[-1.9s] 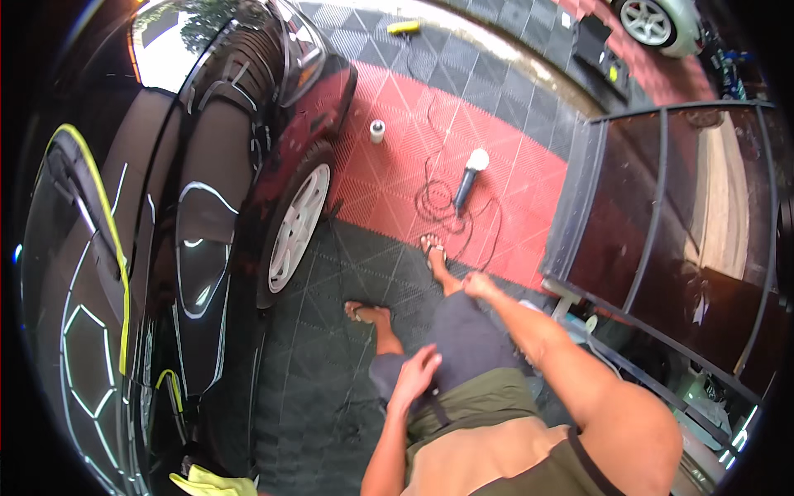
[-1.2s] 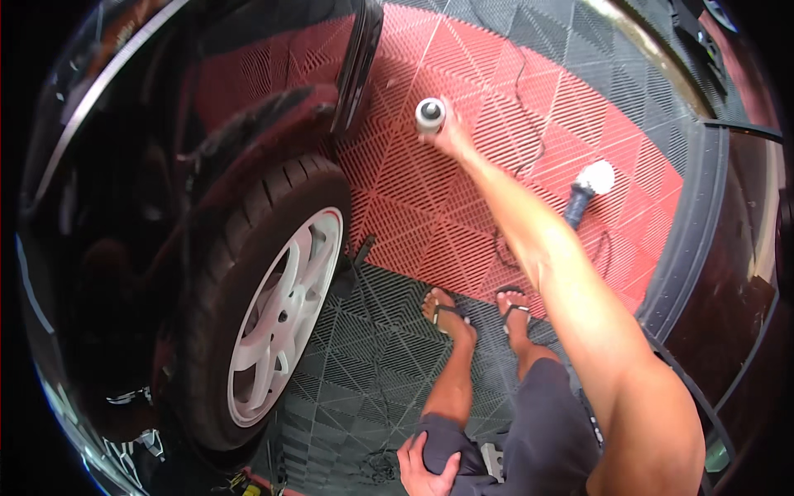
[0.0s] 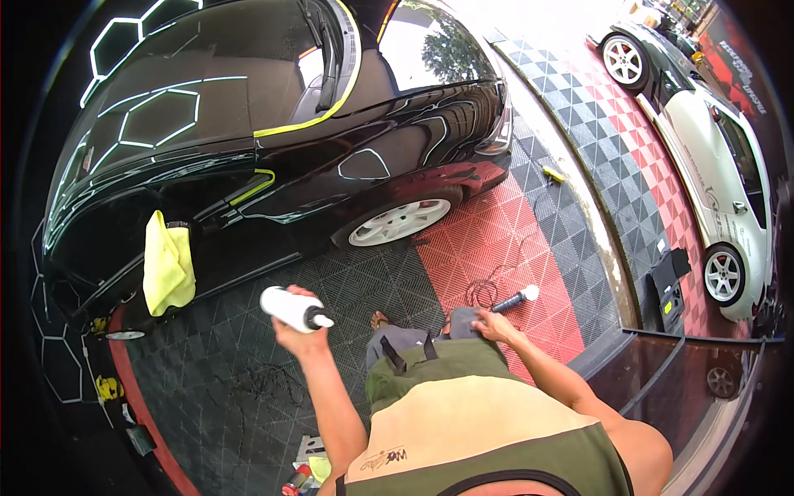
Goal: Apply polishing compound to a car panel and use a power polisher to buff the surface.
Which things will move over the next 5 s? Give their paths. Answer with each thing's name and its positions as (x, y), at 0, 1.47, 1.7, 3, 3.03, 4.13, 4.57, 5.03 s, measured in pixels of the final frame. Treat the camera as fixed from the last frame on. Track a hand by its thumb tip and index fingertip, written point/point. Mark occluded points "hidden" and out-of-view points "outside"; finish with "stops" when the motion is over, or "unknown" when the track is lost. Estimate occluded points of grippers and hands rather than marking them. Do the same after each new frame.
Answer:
white squeeze bottle of polishing compound: (294, 309) (193, 241) (199, 232) (192, 245) (189, 249) (183, 244) (174, 217) (174, 210)
left hand: (267, 306)/(282, 285) (149, 196)/(192, 170) (154, 187)/(198, 164) (157, 206)/(192, 190) (156, 212)/(189, 197) (147, 201)/(179, 188) (147, 174)/(177, 173) (158, 166)/(188, 170)
right hand: (471, 320)/(473, 310) (291, 214)/(273, 217) (292, 208)/(273, 213) (315, 189)/(292, 191) (323, 182)/(305, 179) (286, 170)/(295, 136) (263, 199)/(280, 169) (280, 204)/(304, 177)

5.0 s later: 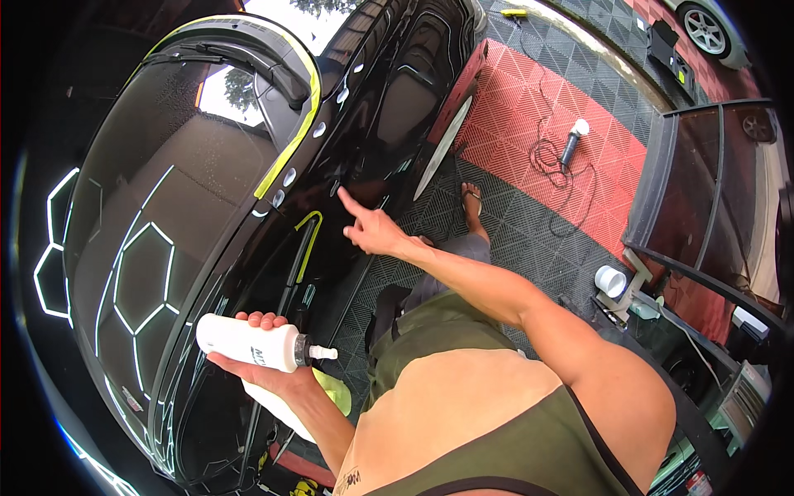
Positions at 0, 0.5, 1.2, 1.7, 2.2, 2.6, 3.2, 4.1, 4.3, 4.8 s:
white squeeze bottle of polishing compound: (254, 342) (249, 325) (246, 303) (249, 278) (252, 286) (243, 311) (254, 303) (262, 304) (282, 301) (310, 294)
left hand: (210, 352)/(240, 313) (207, 331)/(236, 294) (199, 322)/(228, 277) (195, 305)/(236, 250) (200, 311)/(239, 259) (201, 336)/(232, 288) (210, 321)/(240, 277) (216, 342)/(240, 277) (238, 351)/(256, 276) (262, 353)/(280, 273)
right hand: (347, 229)/(342, 181) (361, 183)/(353, 142) (379, 115)/(359, 89) (387, 274)/(345, 264) (391, 281)/(344, 279) (358, 221)/(356, 176) (375, 170)/(368, 131) (401, 101)/(388, 84) (418, 161)/(397, 163) (453, 209)/(409, 230)

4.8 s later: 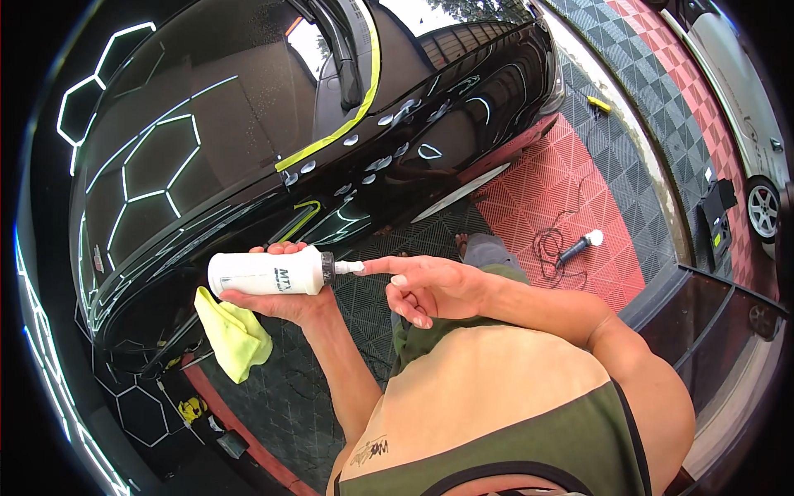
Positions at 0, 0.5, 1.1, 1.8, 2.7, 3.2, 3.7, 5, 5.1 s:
white squeeze bottle of polishing compound: (272, 273) (267, 313) (250, 325) (231, 320) (218, 289) (227, 299) (236, 260) (275, 273) (273, 269)
left hand: (221, 295)/(259, 247) (228, 332)/(254, 294) (212, 337)/(237, 302) (195, 329)/(222, 298) (182, 303)/(213, 270) (191, 309)/(221, 280) (189, 275)/(230, 233) (231, 283)/(267, 252) (231, 280)/(267, 248)
right hand: (395, 274)/(362, 267) (413, 164)/(426, 135) (340, 229)/(352, 184) (309, 220)/(328, 175) (314, 281)/(306, 252) (355, 182)/(368, 139) (352, 286)/(328, 263) (412, 143)/(408, 106) (429, 128)/(437, 94)

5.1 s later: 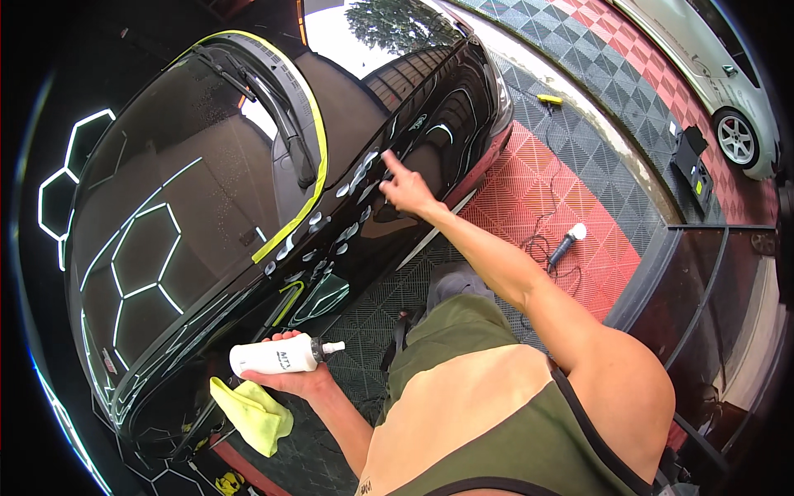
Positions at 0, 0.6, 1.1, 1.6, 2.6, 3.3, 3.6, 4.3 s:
white squeeze bottle of polishing compound: (277, 356) (259, 346) (254, 344) (261, 353) (292, 407) (378, 389) (430, 397) (585, 301)
left hand: (241, 373)/(266, 339) (221, 367)/(249, 329) (214, 366)/(240, 323) (224, 371)/(251, 336) (264, 418)/(283, 388) (365, 356)/(385, 354) (414, 351)/(438, 347) (494, 340)/(483, 346)
right hand: (387, 184)/(387, 149) (372, 240)/(364, 200) (363, 347)/(333, 337) (375, 275)/(361, 255) (346, 294)/(340, 252) (414, 383)/(404, 340) (439, 388)/(429, 355) (562, 308)/(583, 287)

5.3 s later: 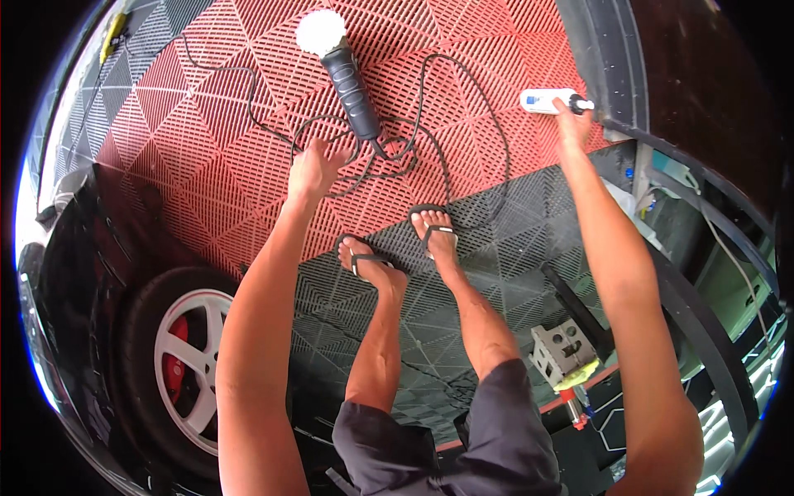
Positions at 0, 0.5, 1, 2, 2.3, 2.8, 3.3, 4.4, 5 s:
corded power polisher with white pad: (345, 82) (316, 101) (332, 450) (366, 473) (406, 443) (437, 442) (439, 448) (361, 433) (371, 427)
black pad cleaning brush: (256, 266) (256, 266) (256, 266) (256, 266) (246, 250) (272, 261) (284, 216) (277, 364) (296, 359)
left hand: (342, 150)/(313, 144) (343, 93)/(328, 91) (340, 448)/(335, 372) (370, 461)/(353, 434) (404, 442)/(397, 422) (441, 443)/(434, 424) (442, 448)/(429, 429) (341, 415)/(341, 404) (352, 411)/(350, 406)
right hand: (542, 96)/(563, 94) (520, 196)/(552, 178) (513, 257)/(537, 224) (284, 253)/(249, 245) (243, 252)/(210, 252) (285, 266)/(252, 263) (289, 211)/(249, 226) (302, 401)/(267, 395) (303, 388)/(320, 365)

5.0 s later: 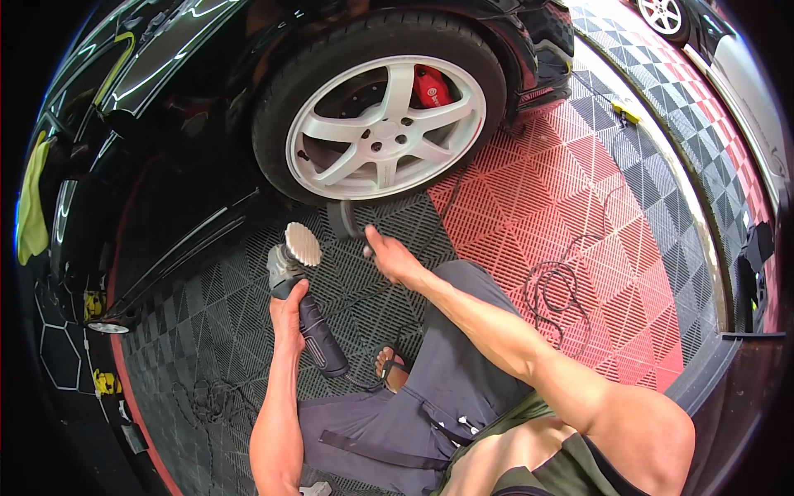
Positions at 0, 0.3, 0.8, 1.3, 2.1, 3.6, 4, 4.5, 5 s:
corded power polisher with white pad: (301, 304) (304, 296) (323, 290) (316, 294) (315, 282) (324, 277) (317, 275) (333, 272) (321, 273)
black pad cleaning brush: (349, 223) (357, 251) (354, 223) (363, 204) (375, 235) (375, 227) (379, 236) (376, 207) (387, 187)
left hand: (308, 279)/(302, 276) (309, 272)/(300, 268) (324, 271)/(316, 269) (325, 269)/(321, 271) (326, 263)/(305, 266) (331, 255)/(303, 258) (328, 253)/(304, 257) (334, 246)/(333, 250) (326, 250)/(324, 250)
right hand: (367, 228)/(372, 255) (365, 238)/(379, 245) (368, 228)/(380, 238) (370, 223)/(388, 229) (381, 231)/(392, 258) (381, 230)/(389, 264) (385, 235)/(397, 265) (384, 215)/(397, 219) (393, 213)/(405, 219)

